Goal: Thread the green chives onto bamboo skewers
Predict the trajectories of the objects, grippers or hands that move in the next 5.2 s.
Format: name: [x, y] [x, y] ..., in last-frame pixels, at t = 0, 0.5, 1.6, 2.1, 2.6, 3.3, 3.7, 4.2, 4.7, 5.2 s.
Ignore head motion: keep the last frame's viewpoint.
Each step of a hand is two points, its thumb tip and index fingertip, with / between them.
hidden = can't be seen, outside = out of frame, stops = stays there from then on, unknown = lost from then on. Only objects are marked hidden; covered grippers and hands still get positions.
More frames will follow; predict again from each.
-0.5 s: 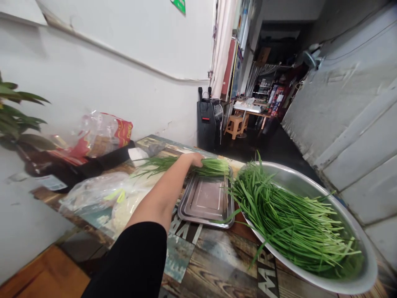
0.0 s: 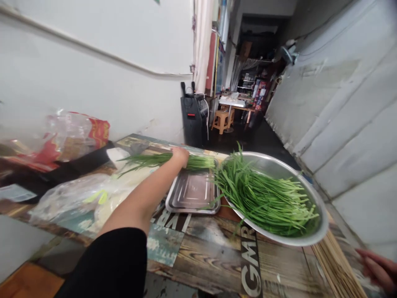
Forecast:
skewered bunch of green chives: [177, 161] [195, 163] stops
bamboo skewer: hidden hidden [351, 211] [349, 214] [333, 236] [339, 249] [335, 250] [335, 248] [338, 243] [338, 243]
left hand: [185, 169]/[188, 157] [225, 150]/[218, 137] [292, 210]/[287, 189] [336, 211]/[333, 213] [297, 218]/[291, 223] [300, 196]/[299, 198] [305, 192]/[302, 192] [298, 185]/[295, 184] [300, 116]/[298, 117] [274, 163]/[271, 157]

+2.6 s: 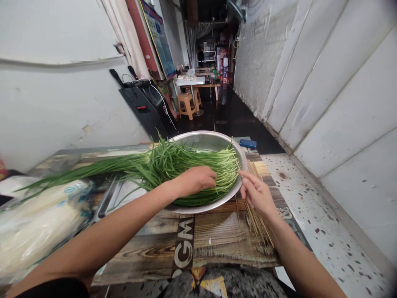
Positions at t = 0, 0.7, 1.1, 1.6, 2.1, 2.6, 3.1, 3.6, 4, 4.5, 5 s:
bamboo skewer: [247, 190] [248, 201] [247, 202] [248, 200] [250, 195] [250, 195] [250, 198] [250, 199] [250, 202] stops
left hand: [216, 186]/[216, 191] [225, 164]/[225, 166] [225, 159]/[225, 159] [219, 154]/[218, 154] [181, 81]/[181, 82] [205, 138]/[203, 132] [224, 179]/[222, 179] [226, 176]/[224, 176] [230, 176]/[231, 177] [229, 170]/[232, 167] [229, 170]/[231, 167]
right hand: [243, 179]/[237, 173] [237, 184]/[233, 176] [237, 184]/[233, 176] [238, 185]/[235, 176] [243, 183]/[240, 173] [244, 183]/[241, 174] [244, 183]/[241, 174] [243, 183]/[240, 176] [241, 185]/[237, 178] stops

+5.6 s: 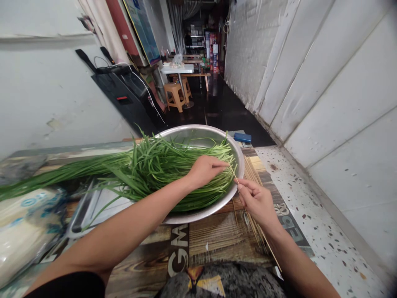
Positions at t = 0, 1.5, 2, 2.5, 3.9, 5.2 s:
small bunch of chive stalks: [208, 184] [214, 188] stops
left hand: [226, 169]/[230, 167] [225, 163]/[226, 162] [225, 163]/[226, 162] [225, 163]/[226, 161] [216, 183]/[214, 183] [224, 166]/[227, 162]
right hand: [238, 185]/[234, 182] [239, 184]/[239, 190] stops

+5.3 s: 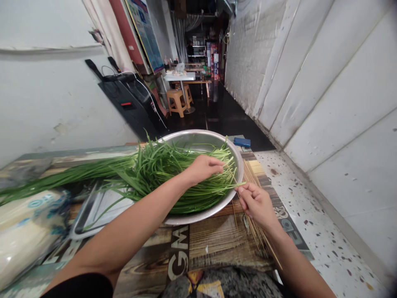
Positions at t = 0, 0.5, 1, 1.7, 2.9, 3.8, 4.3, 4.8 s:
left hand: [223, 169]/[227, 167] [223, 167]/[226, 166] [221, 168]/[226, 168] [220, 177]/[218, 177] [224, 164]/[224, 167] stops

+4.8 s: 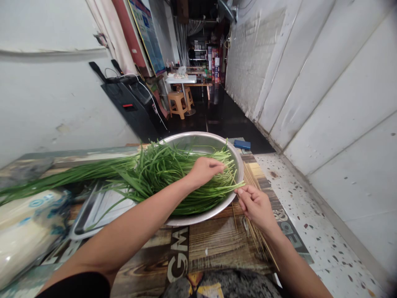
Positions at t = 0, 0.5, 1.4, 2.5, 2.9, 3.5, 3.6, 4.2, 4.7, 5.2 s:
left hand: [225, 168]/[227, 170] [226, 170]/[228, 168] [217, 185]/[220, 184] [224, 168]/[224, 168] stops

